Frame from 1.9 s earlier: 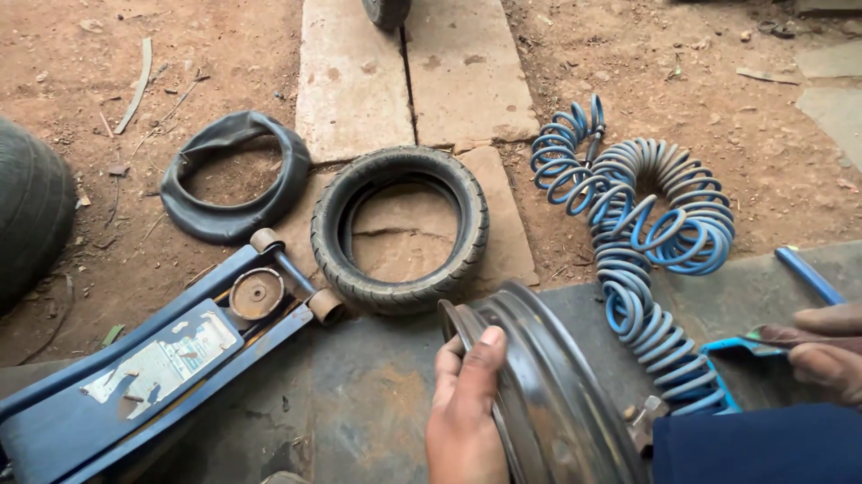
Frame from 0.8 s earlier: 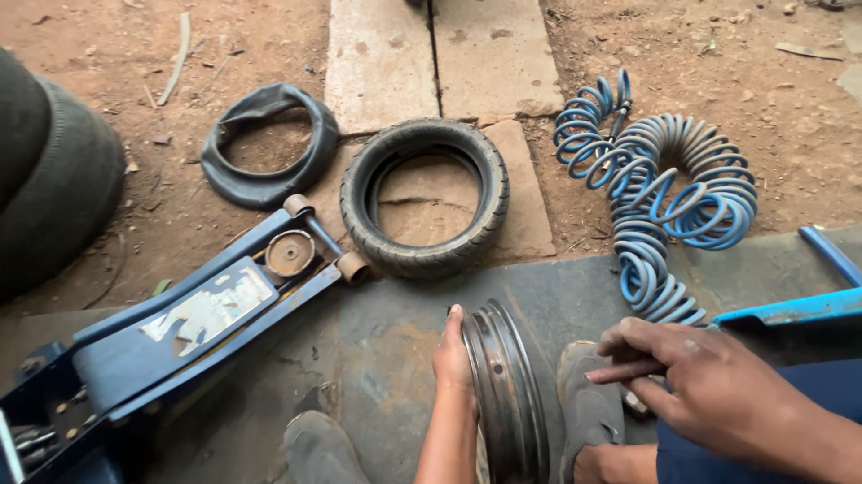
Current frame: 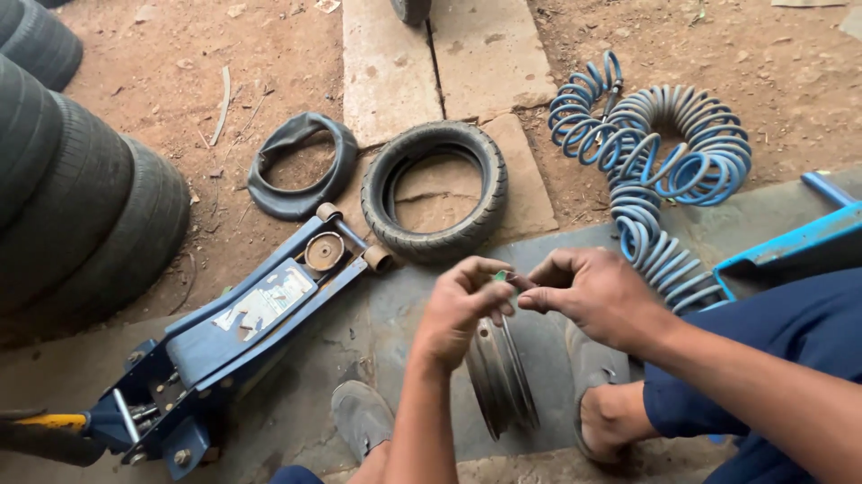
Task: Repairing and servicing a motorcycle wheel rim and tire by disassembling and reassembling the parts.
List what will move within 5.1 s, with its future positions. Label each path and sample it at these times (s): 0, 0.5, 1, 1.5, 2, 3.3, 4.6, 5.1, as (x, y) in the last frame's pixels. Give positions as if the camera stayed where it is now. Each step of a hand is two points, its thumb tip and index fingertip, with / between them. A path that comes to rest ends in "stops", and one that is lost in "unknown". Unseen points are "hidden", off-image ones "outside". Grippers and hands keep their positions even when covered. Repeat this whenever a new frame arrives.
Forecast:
metal wheel rim: (501, 376) (501, 376) (501, 376) (501, 376) (501, 376) (475, 317) (470, 342) (467, 319)
piece of green-backed sandpaper: (512, 281) (542, 306) (541, 305) (552, 312) (508, 316) (468, 332) hidden (455, 333)
left hand: (503, 282)/(505, 273) (532, 310)/(527, 274) (538, 302)/(540, 293) (543, 298)/(545, 292) (446, 292)/(452, 300) (468, 321)/(480, 323) (464, 311)/(477, 315) (456, 287)/(473, 303)
right hand: (525, 301)/(531, 293) (561, 285)/(540, 290) (554, 300)/(549, 298) (555, 314)/(544, 317) (501, 330)/(500, 327) (462, 329)/(466, 327) (447, 302)/(458, 304) (450, 331)/(452, 327)

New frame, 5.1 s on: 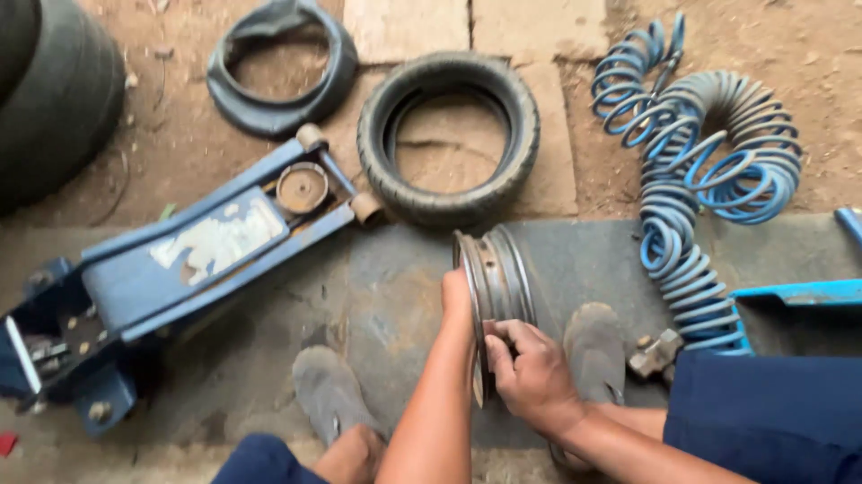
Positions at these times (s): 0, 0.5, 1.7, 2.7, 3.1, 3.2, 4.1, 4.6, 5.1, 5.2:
metal wheel rim: (493, 302) (493, 294) (522, 330) (498, 313) (495, 311) (517, 351) (540, 347) (538, 362) (547, 369) (546, 376)
piece of green-backed sandpaper: (493, 328) hidden (484, 240) (502, 337) (499, 320) hidden hidden hidden hidden hidden
left hand: (473, 254)/(485, 275) (483, 251)/(480, 268) (483, 257)/(492, 281) (462, 271)/(481, 273) (463, 273)/(483, 278) (464, 271)/(484, 280) (474, 289)/(491, 291) (475, 304)/(490, 307) (472, 327)/(495, 324) (487, 325)/(502, 332)
right hand: (489, 326)/(489, 318) (486, 296)/(494, 297) (483, 250)/(491, 251) (497, 330)/(504, 325) (495, 318)/(500, 313) (488, 298)/(495, 294) (473, 260)/(477, 261) (477, 281)/(481, 273) (486, 301)/(492, 297) (488, 303)/(499, 304)

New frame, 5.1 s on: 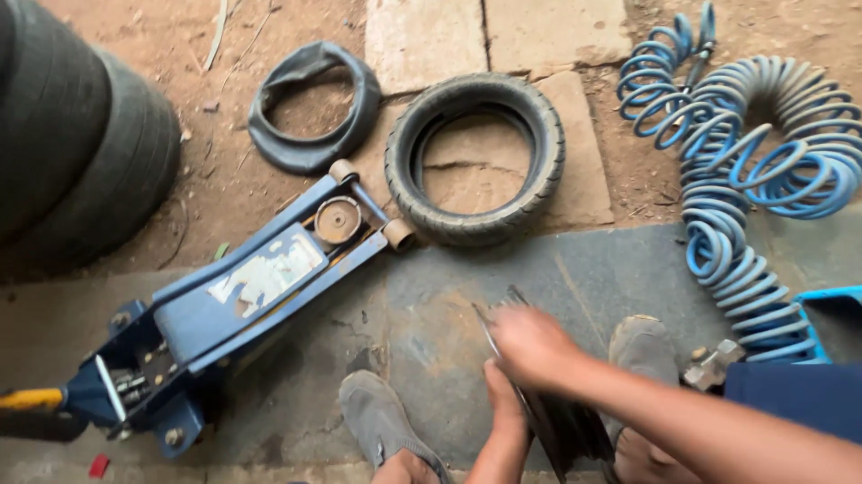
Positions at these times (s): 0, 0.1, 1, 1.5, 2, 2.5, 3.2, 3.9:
metal wheel rim: (555, 406) (556, 414) (548, 410) (515, 355) (499, 317) (503, 319) (518, 349) (496, 309)
piece of green-backed sandpaper: hidden hidden hidden hidden hidden hidden (477, 272) (497, 340)
left hand: (492, 358)/(514, 354) (505, 356)/(522, 361) (504, 362)/(528, 368) (472, 306)/(492, 315) (487, 323)/(500, 330) (489, 313)/(502, 324) (487, 303)/(497, 315) (484, 310)/(500, 317)
right hand: (496, 336)/(502, 330) (498, 338)/(510, 338) (482, 326)/(496, 331) (485, 334)/(489, 328) (497, 357)/(500, 353) (491, 322)/(500, 328) (480, 298)/(491, 302) (491, 341)/(496, 337)

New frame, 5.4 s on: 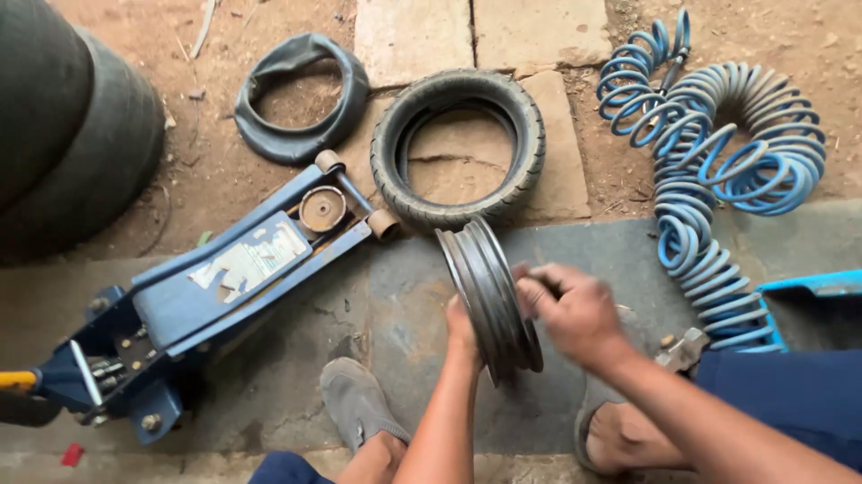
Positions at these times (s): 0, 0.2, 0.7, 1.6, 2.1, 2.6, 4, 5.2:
metal wheel rim: (488, 301) (487, 314) (486, 304) (485, 296) (483, 274) (509, 325) (479, 274) (484, 277)
piece of green-backed sandpaper: (528, 285) (552, 250) (507, 273) hidden hidden hidden hidden hidden
left hand: (487, 282)/(496, 281) (470, 286)/(488, 288) (472, 273)/(483, 278) (466, 270)/(480, 273) (475, 270)/(488, 273) (475, 289)/(491, 290) (467, 281)/(480, 284) (464, 285)/(480, 291)
right hand: (522, 285)/(520, 284) (551, 243)/(549, 253) (507, 281)/(505, 286) (481, 268)/(484, 266) (485, 291)/(482, 284) (463, 246)/(466, 245) (483, 301)/(488, 299) (477, 292)/(483, 292)

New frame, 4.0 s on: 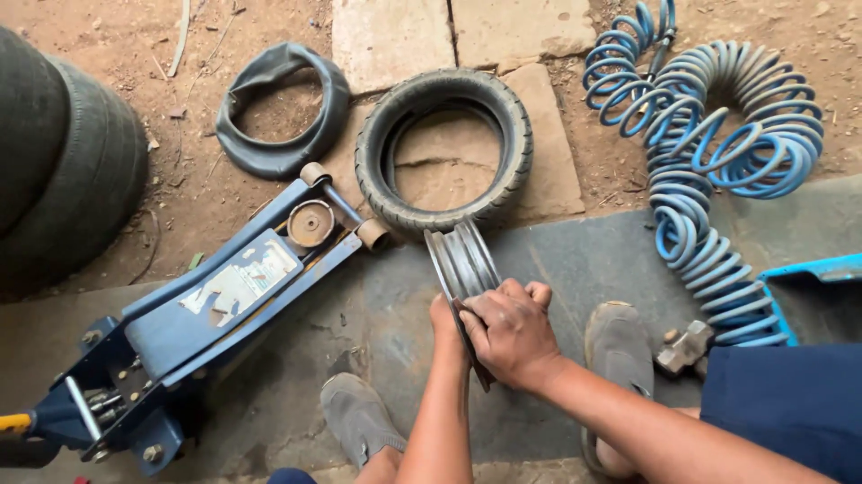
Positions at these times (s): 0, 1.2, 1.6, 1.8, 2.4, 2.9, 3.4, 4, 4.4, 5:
metal wheel rim: (466, 280) (472, 281) (469, 287) (498, 337) (465, 296) (463, 289) (495, 338) (469, 300) (468, 294) (480, 318)
left hand: (454, 287)/(468, 289) (453, 290)/(469, 295) (454, 294)/(469, 294) (456, 295)/(471, 291) (439, 274)/(457, 276) (439, 281)/(455, 279) (439, 279)/(456, 278) (440, 278)/(455, 275) (442, 275)/(457, 277) (445, 267)/(457, 278)
right hand: (464, 317)/(470, 313) (458, 307)/(465, 305) (454, 305)/(464, 309) (439, 265)/(450, 271) (456, 331)/(462, 330) (452, 326)/(456, 324) (429, 281)/(440, 286) (451, 331)/(454, 327) (458, 329)/(461, 318) (440, 286)/(456, 291)

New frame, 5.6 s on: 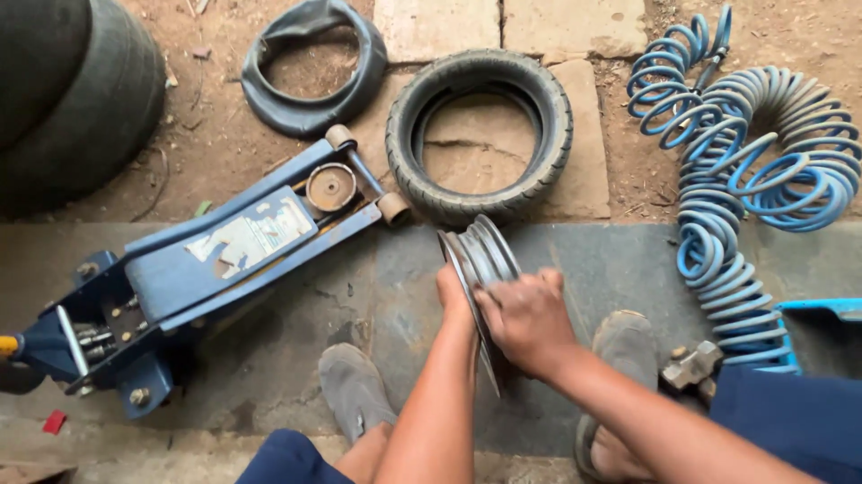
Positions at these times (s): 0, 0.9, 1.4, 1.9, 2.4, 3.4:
metal wheel rim: (482, 274) (507, 327) (502, 322) (482, 282) (485, 280) (472, 285)
left hand: (458, 250)/(474, 267) (469, 265)/(476, 278) (461, 259)/(474, 277) (458, 254)/(470, 268) (465, 259)/(480, 265) (453, 266)/(468, 269)
right hand: (478, 295)/(487, 295) (459, 252)/(473, 261) (457, 249)/(471, 254) (480, 306)/(490, 307) (479, 310)/(486, 311) (486, 315)/(490, 322)

